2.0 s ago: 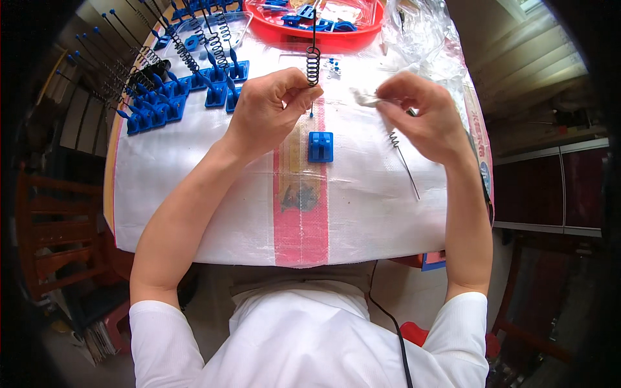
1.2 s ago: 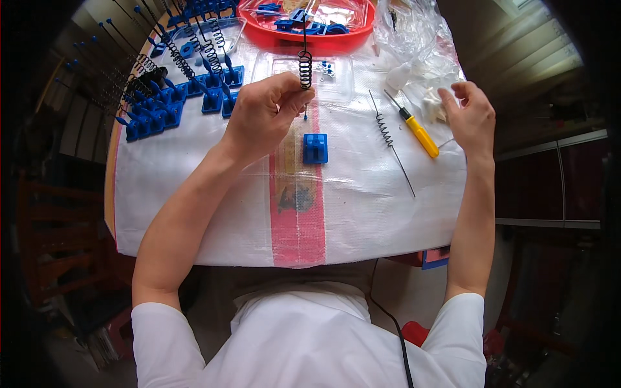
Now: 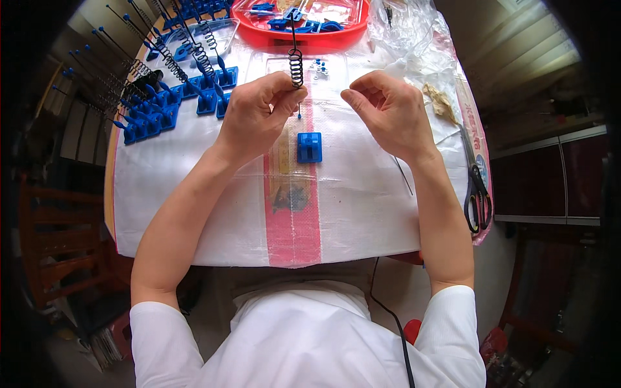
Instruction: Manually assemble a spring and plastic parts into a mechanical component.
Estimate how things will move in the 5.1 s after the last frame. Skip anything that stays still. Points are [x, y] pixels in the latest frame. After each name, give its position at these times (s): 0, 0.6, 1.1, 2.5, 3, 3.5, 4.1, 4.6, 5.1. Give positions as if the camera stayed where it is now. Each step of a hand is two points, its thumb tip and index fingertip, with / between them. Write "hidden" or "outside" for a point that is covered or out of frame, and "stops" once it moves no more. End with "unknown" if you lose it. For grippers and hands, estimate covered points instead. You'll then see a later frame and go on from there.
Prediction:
black coiled spring rod with blue tip: [296, 68] [288, 65] [243, 47] [236, 53] [221, 38] [305, 102] [309, 109] [249, 99] [236, 105]
left hand: [304, 96]/[298, 96] [300, 92]/[295, 92] [267, 74]/[265, 78] [259, 82]/[263, 79] [248, 66]/[255, 66] [296, 122]/[295, 149] [307, 120]/[310, 89] [258, 104]/[261, 88] [243, 112]/[246, 89]
right hand: [348, 93]/[355, 90] [345, 118]/[343, 108] [308, 147]/[307, 134] [304, 150]/[307, 135] [302, 160]/[301, 124] [325, 104]/[326, 75] [319, 118]/[323, 106] [286, 32]/[289, 25] [200, 50]/[204, 39]

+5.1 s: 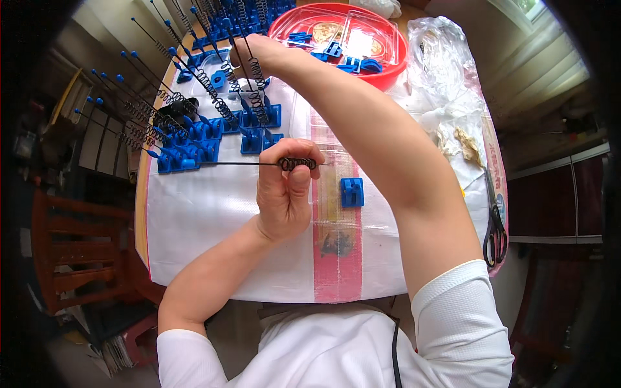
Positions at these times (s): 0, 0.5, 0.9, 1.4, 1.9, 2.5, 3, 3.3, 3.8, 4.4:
black coiled spring rod with blue tip: [297, 164] [291, 163] [290, 163] [280, 152] [280, 124] [300, 140] [302, 141] stops
small blue plastic sleeve: hidden hidden hidden hidden [376, 132] [367, 148] [366, 151] stops
left hand: [306, 174]/[305, 146] [301, 174]/[298, 145] [300, 174]/[299, 146] [303, 155]/[286, 127] [297, 127]/[307, 110] [305, 147]/[323, 129] [309, 147]/[326, 133] [311, 147]/[327, 134] [308, 148]/[325, 136] [313, 150]/[326, 136]
right hand: [235, 78]/[238, 66] [237, 79]/[235, 72] [239, 71]/[237, 70] [354, 52]/[353, 48] [379, 140]/[375, 125] [371, 154]/[365, 141] [370, 158]/[362, 143] [379, 156]/[365, 150] stops

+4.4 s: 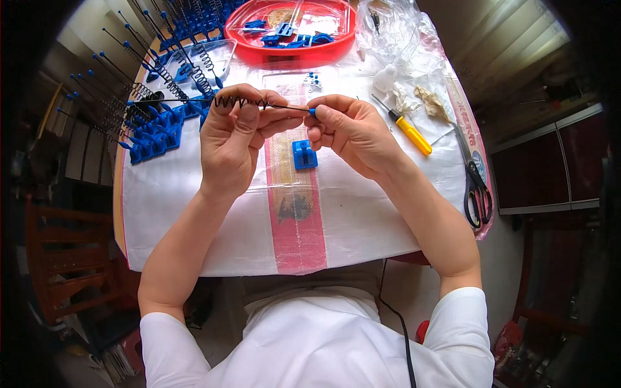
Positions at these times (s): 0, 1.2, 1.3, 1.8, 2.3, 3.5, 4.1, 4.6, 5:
black coiled spring rod with blue tip: [241, 102] [262, 113] [261, 109] [261, 99] [241, 94] [249, 100] stops
small blue plastic sleeve: [312, 112] [300, 119] [300, 117] [297, 114] [275, 110] [274, 118] stops
white glue bottle with long nozzle: [383, 79] [383, 79] [383, 79] [383, 79] [383, 79] [404, 122] [449, 170] [449, 171] [453, 188]
left hand: [249, 107]/[260, 93] [277, 119]/[288, 104] [276, 118]/[289, 103] [272, 111]/[285, 93] [258, 110]/[269, 91] [264, 115]/[272, 99] stops
right hand: [325, 107]/[308, 106] [307, 123]/[303, 115] [307, 122]/[303, 118] [303, 123]/[300, 117] [399, 70]/[413, 66] [401, 130]/[402, 126] [450, 163]/[448, 177] [447, 165]/[447, 178] [460, 186]/[447, 192]

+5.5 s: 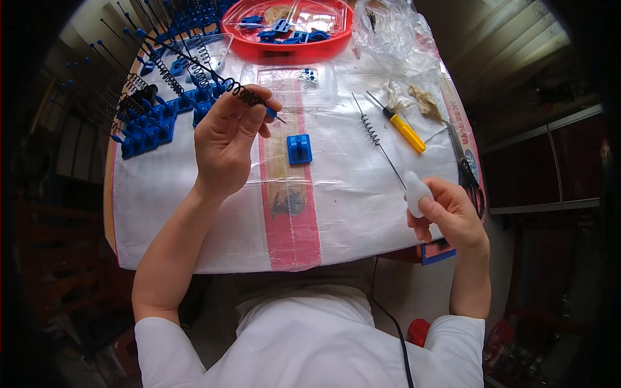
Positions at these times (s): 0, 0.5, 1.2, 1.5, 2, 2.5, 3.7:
black coiled spring rod with blue tip: [244, 94] [259, 101] [266, 105] stops
small blue plastic sleeve: [271, 113] [281, 120] [286, 126] stops
white glue bottle with long nozzle: [417, 195] [402, 193] [399, 187] stops
left hand: [260, 112]/[270, 96] [274, 117]/[282, 109] [278, 124]/[285, 116] stops
right hand: [421, 201]/[412, 204] [401, 197]/[398, 202] [400, 188]/[397, 198] [399, 186]/[395, 197] stops

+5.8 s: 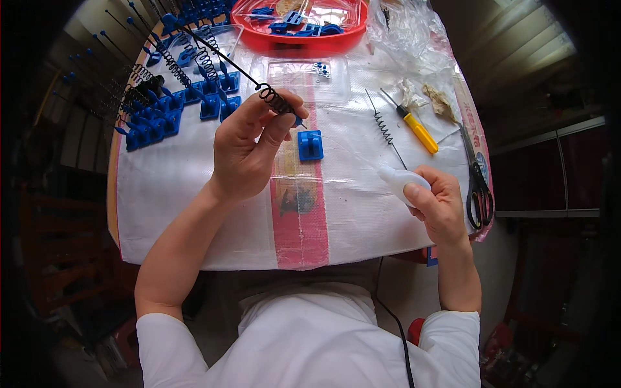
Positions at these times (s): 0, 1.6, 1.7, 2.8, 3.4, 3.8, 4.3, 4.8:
black coiled spring rod with blue tip: [275, 99] hidden [272, 98] [293, 96] [297, 101] [299, 100] [304, 102] [303, 103]
small blue plastic sleeve: [298, 120] hidden [297, 120] [306, 124] [310, 126] [309, 127] [309, 133] [309, 134]
white glue bottle with long nozzle: [408, 185] [409, 185] [420, 179] [390, 70] stops
right hand: [408, 185]/[402, 193] [411, 184]/[404, 193] [422, 177]/[412, 181] [380, 79]/[377, 78] [384, 82]/[380, 82] stops

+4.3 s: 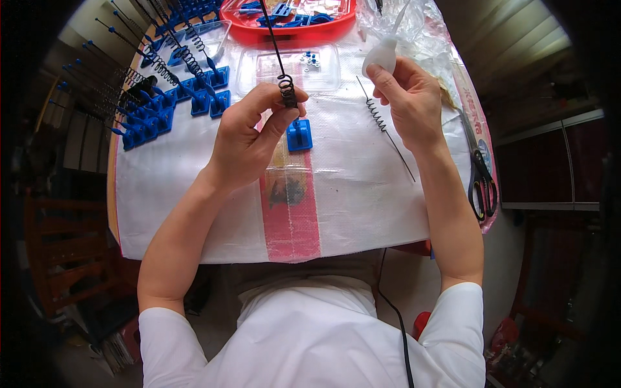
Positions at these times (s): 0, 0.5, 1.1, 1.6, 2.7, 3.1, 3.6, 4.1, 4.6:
white glue bottle with long nozzle: [380, 58] [379, 59] [380, 59] [380, 59] [380, 60] [377, 63] [398, 65] [416, 203] [382, 211]
right hand: [371, 70]/[369, 67] [370, 71]/[369, 69] [370, 71]/[369, 67] [370, 72]/[369, 69] [371, 73]/[370, 70] [368, 76]/[368, 71] [398, 66]/[389, 73] [421, 207]/[410, 206] [381, 216]/[378, 218]

